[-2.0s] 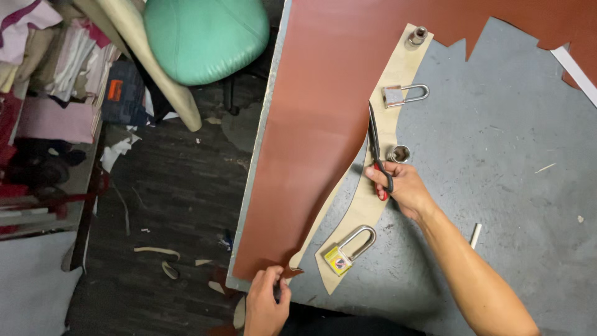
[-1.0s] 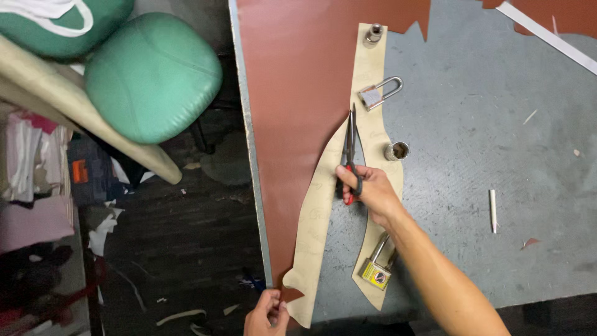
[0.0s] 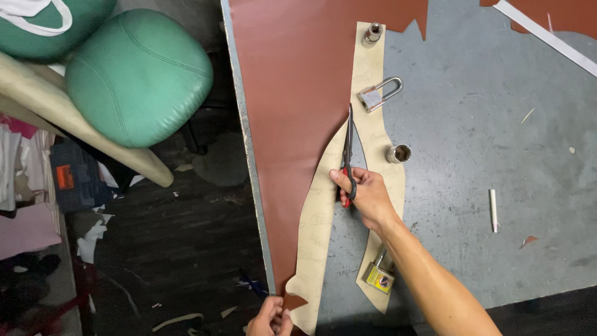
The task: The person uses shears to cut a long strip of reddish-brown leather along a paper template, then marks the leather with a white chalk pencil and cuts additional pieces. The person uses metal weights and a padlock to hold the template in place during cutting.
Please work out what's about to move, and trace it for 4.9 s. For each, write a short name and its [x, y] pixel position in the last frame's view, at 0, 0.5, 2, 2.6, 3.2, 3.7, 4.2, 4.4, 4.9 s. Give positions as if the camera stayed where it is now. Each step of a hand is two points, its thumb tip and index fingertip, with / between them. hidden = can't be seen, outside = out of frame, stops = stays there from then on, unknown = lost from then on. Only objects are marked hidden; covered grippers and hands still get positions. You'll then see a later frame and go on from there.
shears with red and black handles: [348, 159] [349, 146] [355, 92] [354, 79] [356, 72] [360, 70] [357, 281] [366, 289] [414, 232]
yellow padlock: [381, 273] [381, 273] [381, 273] [381, 273] [381, 273] [381, 273] [381, 273] [381, 273] [440, 215]
large reddish-brown leather sheet: [294, 103] [297, 101] [304, 98] [303, 97] [301, 97] [301, 91] [298, 93] [291, 83] [278, 87]
left hand: [286, 313]/[284, 307] [290, 310]/[286, 303] [301, 300]/[297, 298] [303, 294]/[299, 294] [308, 290]/[302, 290] [321, 296]/[315, 293] [341, 314]/[334, 306] [356, 302]/[349, 290] [354, 278]/[351, 270]
right hand: [332, 173]/[337, 183] [332, 161]/[338, 169] [340, 102]/[348, 115] [335, 82]/[346, 98] [338, 76]/[347, 91] [335, 83]/[345, 94] [364, 317]/[367, 305] [375, 315]/[375, 307] [410, 267]/[423, 250]

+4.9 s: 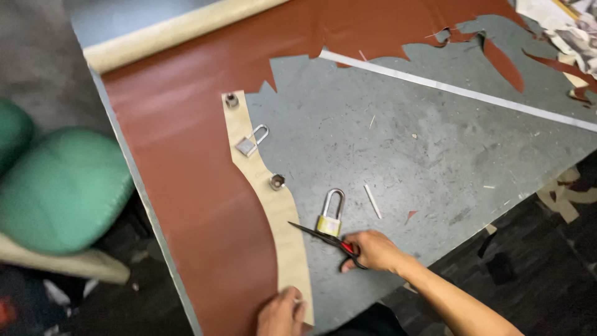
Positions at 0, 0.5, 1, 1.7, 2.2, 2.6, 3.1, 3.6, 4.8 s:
shears with red and black handles: [330, 241] [328, 241] [327, 237] [305, 180] [358, 110] [386, 121] [390, 109] stops
yellow padlock: [330, 217] [330, 217] [332, 215] [338, 199] [370, 144] stops
silver padlock: [250, 143] [250, 143] [250, 143] [250, 143] [250, 143] [261, 135] [340, 117] stops
narrow metal socket weight: [231, 101] [231, 101] [231, 101] [231, 101] [231, 101] [231, 101] [229, 107] [299, 123] [311, 118]
wide metal socket weight: [277, 182] [277, 182] [277, 182] [291, 155] [349, 86] stops
white chalk pencil: [373, 201] [373, 201] [373, 201] [373, 201] [373, 201] [373, 201] hidden hidden [385, 228]
curved beige-backed template strip: [271, 194] [271, 194] [271, 194] [271, 194] [271, 194] [271, 194] [271, 194] [271, 194] [337, 235]
left hand: [302, 304]/[298, 297] [313, 298]/[286, 293] [298, 292]/[284, 296] [302, 294]/[297, 292] [271, 237]/[260, 236] [258, 154]/[241, 136] [225, 123]/[210, 104] [285, 146]/[270, 132] [324, 259]/[334, 235]
right hand: [343, 274]/[352, 254] [341, 275]/[342, 252] [338, 274]/[344, 253] [297, 200]/[308, 193] [361, 138]/[374, 119] [408, 138]/[403, 110] [375, 175]/[370, 165] [328, 216]/[321, 212] [372, 248]/[362, 222]

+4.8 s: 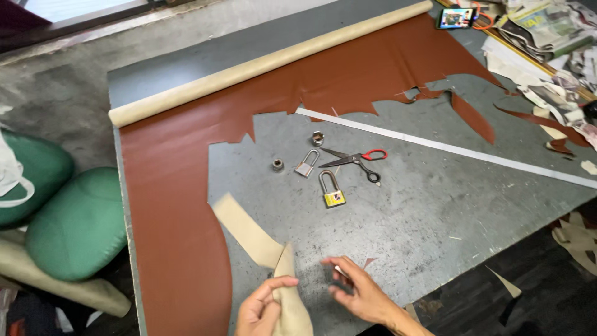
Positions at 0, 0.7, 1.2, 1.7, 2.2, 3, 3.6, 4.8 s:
white chalk pencil: [341, 273] [344, 283] [343, 279] [359, 287] [354, 284] [336, 286] [327, 283] [338, 288]
curved beige-backed template strip: [282, 275] [259, 193] [264, 200] [269, 201] [259, 185] [264, 201] stops
curved reddish-brown leather strip: hidden hidden hidden [265, 222] [282, 232] stops
left hand: [279, 301]/[291, 277] [262, 189]/[249, 176] [323, 278]/[314, 264] [329, 293]/[313, 283] [256, 293]/[262, 291] [321, 303]/[309, 270] stops
right hand: [329, 293]/[321, 265] [329, 291]/[327, 282] [342, 285]/[335, 272] [358, 283]/[349, 276] [345, 279]/[343, 288] [326, 284]/[327, 287] [331, 287]/[323, 284] [328, 294]/[323, 288]

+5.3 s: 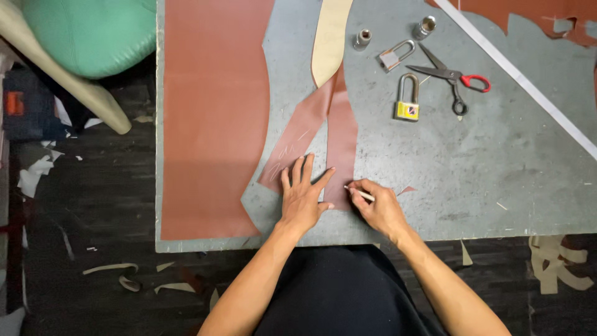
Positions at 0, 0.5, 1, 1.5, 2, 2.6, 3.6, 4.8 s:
white chalk pencil: [360, 193] [372, 199] [366, 197] [366, 198] [366, 201] [353, 199] [353, 189] [405, 201]
curved beige-backed template strip: [323, 82] [321, 95] [320, 100] [319, 101] [319, 101] [320, 101] [320, 101] [347, 211]
curved reddish-brown leather strip: [341, 126] [338, 139] [337, 144] [337, 144] [337, 144] [337, 144] [337, 144] [314, 203]
left hand: [332, 208]/[333, 170] [325, 225]/[327, 186] [330, 210]/[328, 173] [328, 212]/[327, 175] [290, 192]/[286, 173] [330, 222]/[333, 177] [331, 221]/[333, 174] [340, 205]/[350, 196]
right hand: [350, 195]/[349, 190] [365, 199]/[361, 191] [358, 199]/[354, 189] [358, 199]/[354, 191] [359, 201]/[354, 193] [346, 201]/[343, 192] [351, 191]/[347, 182] [367, 231]/[388, 207]

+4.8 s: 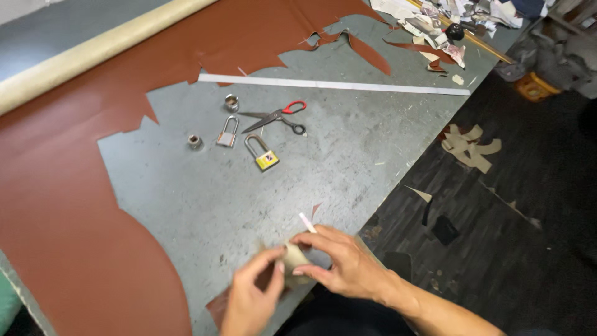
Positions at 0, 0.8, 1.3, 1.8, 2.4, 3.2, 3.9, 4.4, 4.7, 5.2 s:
white chalk pencil: [308, 224] [560, 79] [462, 33] [430, 80] [381, 151] [284, 254] [163, 186] [190, 223] [244, 293] [237, 320]
curved beige-backed template strip: [285, 264] [513, 100] hidden hidden hidden hidden hidden hidden hidden hidden
curved reddish-brown leather strip: [252, 285] [490, 105] hidden hidden hidden hidden hidden hidden hidden hidden
newspaper template strip: hidden [412, 43] [417, 46] [416, 40] [333, 163] [239, 282] [184, 270] [176, 284] [178, 274] [177, 272]
left hand: [278, 264]/[279, 250] [325, 179]/[323, 166] [342, 186]/[337, 173] [341, 203]/[334, 192] [349, 165]/[348, 165] [189, 293]/[180, 291] outside outside/[157, 322] outside/[170, 286] outside/[172, 283]
right hand: [303, 270]/[301, 239] [534, 94]/[541, 90] [444, 45]/[448, 34] [423, 43]/[426, 38] [371, 168]/[371, 161] [289, 278]/[271, 269] [156, 210]/[143, 200] [175, 253]/[169, 223] [228, 320]/[226, 286] outside/[221, 309]

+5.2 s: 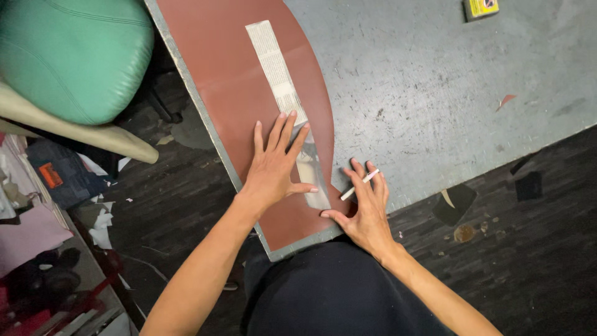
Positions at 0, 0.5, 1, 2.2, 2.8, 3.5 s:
white chalk pencil: [360, 185] [356, 181] [358, 180] [360, 178] [365, 172] outside
left hand: [315, 194]/[305, 125] [314, 193]/[308, 124] [309, 193]/[311, 124] [309, 194]/[312, 124] [308, 196]/[313, 126] [314, 196]/[317, 127]
right hand: [323, 216]/[347, 169] [321, 208]/[345, 164] [320, 209]/[346, 164] [322, 215]/[346, 163] [329, 198]/[356, 149] outside

